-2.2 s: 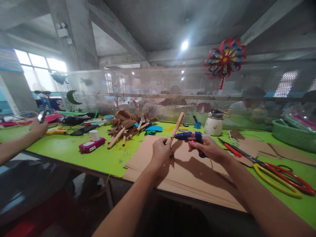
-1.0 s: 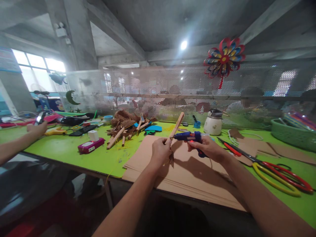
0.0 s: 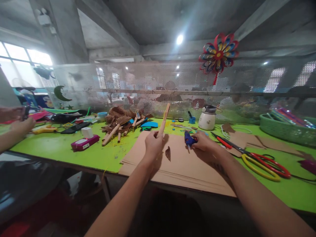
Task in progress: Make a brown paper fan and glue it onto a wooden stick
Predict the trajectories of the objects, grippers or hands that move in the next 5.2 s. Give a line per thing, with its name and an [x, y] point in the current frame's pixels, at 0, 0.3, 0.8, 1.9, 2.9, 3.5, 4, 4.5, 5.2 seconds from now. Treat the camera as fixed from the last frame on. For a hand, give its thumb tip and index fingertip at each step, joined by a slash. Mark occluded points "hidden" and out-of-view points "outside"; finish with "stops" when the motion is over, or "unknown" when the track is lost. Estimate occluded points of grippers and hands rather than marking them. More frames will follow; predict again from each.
blue hot glue gun: [189, 139] [206, 144] stops
stick with pleated brown paper fan top: [162, 127] [161, 127] [163, 127] [175, 129] [175, 131] [175, 131] [176, 129] stops
small folded brown paper fan: [168, 153] [167, 155] [167, 146] [184, 130] [182, 131] stops
left hand: [163, 135]/[163, 135] [162, 135]/[162, 134] [162, 135]/[162, 135] [170, 140]/[172, 137] [172, 140]/[173, 139] [172, 137]/[172, 140] stops
right hand: [193, 144]/[192, 142] [178, 149]/[172, 149] [170, 150]/[168, 148] [178, 133]/[175, 135] [175, 133]/[175, 136] stops

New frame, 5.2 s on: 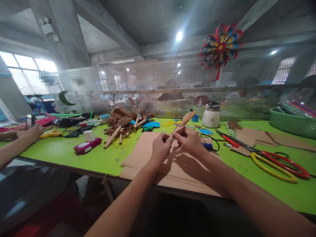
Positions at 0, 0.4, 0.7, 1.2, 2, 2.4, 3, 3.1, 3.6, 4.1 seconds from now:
stick with pleated brown paper fan top: [178, 129] [180, 127] [181, 127] [181, 127] [182, 127] [182, 123] [177, 126] [174, 125] [172, 125] [170, 125]
small folded brown paper fan: [181, 131] hidden hidden hidden hidden hidden [182, 126] [180, 125] [178, 124] [175, 123]
left hand: [174, 137]/[172, 140] [176, 136]/[173, 140] [176, 136]/[173, 139] [176, 136]/[173, 140] [176, 137]/[173, 140] [176, 136]/[174, 139] [172, 135]/[174, 137] [170, 135]/[174, 137] [167, 134]/[172, 136] [166, 134]/[170, 135]
right hand: [173, 134]/[174, 136] [174, 132]/[175, 134] [175, 132]/[177, 136] [176, 132]/[178, 136] [177, 132]/[177, 137] [175, 132]/[177, 135] [197, 116]/[192, 126] [192, 119]/[189, 129] [187, 123]/[184, 133] [187, 124]/[188, 133]

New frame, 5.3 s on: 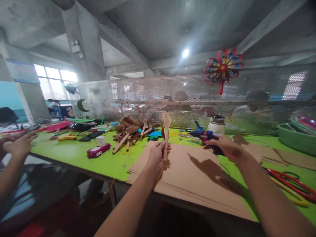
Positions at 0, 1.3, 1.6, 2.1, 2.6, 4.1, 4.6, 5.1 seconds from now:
blue hot glue gun: [206, 136] [189, 141] [189, 140] [189, 140] [188, 140] [204, 158] stops
stick with pleated brown paper fan top: [166, 137] [171, 138] [171, 138] [171, 138] [170, 139] [184, 141] [180, 142] [178, 140]
left hand: [166, 142]/[167, 143] [173, 145]/[171, 145] [173, 145]/[171, 145] [173, 146]/[171, 145] [172, 146]/[170, 145] [183, 151]/[182, 151] [181, 152]/[180, 153] [178, 153]/[179, 149]
right hand: [204, 143]/[202, 142] [190, 146]/[190, 151] [189, 145]/[191, 151] [189, 145]/[191, 152] [187, 146]/[191, 153] [183, 143]/[182, 143] [180, 150]/[176, 150] [176, 156]/[171, 152]

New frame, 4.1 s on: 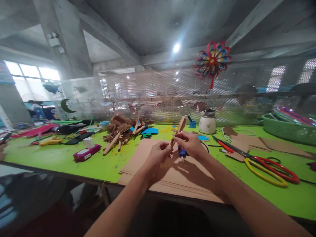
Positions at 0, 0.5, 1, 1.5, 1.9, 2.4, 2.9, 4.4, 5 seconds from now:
stick with pleated brown paper fan top: [176, 137] [172, 138] [170, 137] [168, 137] [168, 137] [169, 137] [170, 136] [176, 134] [176, 134]
left hand: [175, 147]/[174, 147] [173, 148]/[173, 149] [170, 150]/[171, 146] [165, 143]/[167, 145] [167, 144]/[168, 144] [166, 143]/[169, 144] [167, 143]/[169, 144] [171, 143]/[172, 145] [168, 153]/[174, 143]
right hand: [175, 139]/[174, 139] [172, 147]/[168, 147] [168, 153]/[163, 149] [169, 154]/[161, 147] [172, 151]/[164, 143] [171, 146]/[167, 140] [175, 143]/[172, 142] [171, 143]/[170, 146] [174, 139]/[175, 145]

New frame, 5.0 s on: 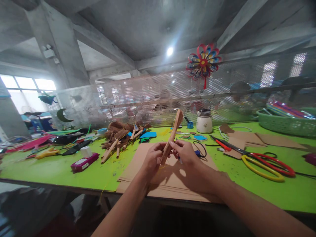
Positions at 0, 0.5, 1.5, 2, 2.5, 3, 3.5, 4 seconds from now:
blue hot glue gun: [196, 153] [196, 153] [196, 153] [196, 153] [196, 153] [196, 153] [196, 153] [181, 152]
stick with pleated brown paper fan top: [172, 138] [175, 137] [169, 134] [163, 132] [164, 128] [170, 130] [163, 134] [157, 141]
small folded brown paper fan: hidden hidden hidden [167, 128] [170, 124] [174, 125] [167, 128] hidden
left hand: [165, 156]/[171, 146] [170, 156]/[172, 143] [169, 146]/[171, 148] [165, 142]/[167, 144] [166, 137]/[165, 140] [173, 138]/[173, 140] [164, 141]/[166, 143] [158, 145]/[160, 145]
right hand: [170, 143]/[172, 148] [171, 140]/[174, 147] [173, 137]/[172, 147] [194, 126]/[194, 130] unknown

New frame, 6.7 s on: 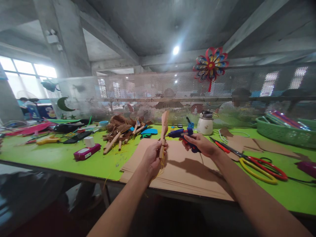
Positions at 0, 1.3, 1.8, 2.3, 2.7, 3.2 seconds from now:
blue hot glue gun: [183, 134] [187, 140] [185, 148] stops
stick with pleated brown paper fan top: [163, 138] hidden [166, 137] [174, 139] stops
right hand: [185, 137]/[185, 145] [185, 147]/[187, 147] [185, 136]/[185, 138] [183, 133]/[184, 134] [182, 137]/[181, 136] [181, 138]/[183, 137]

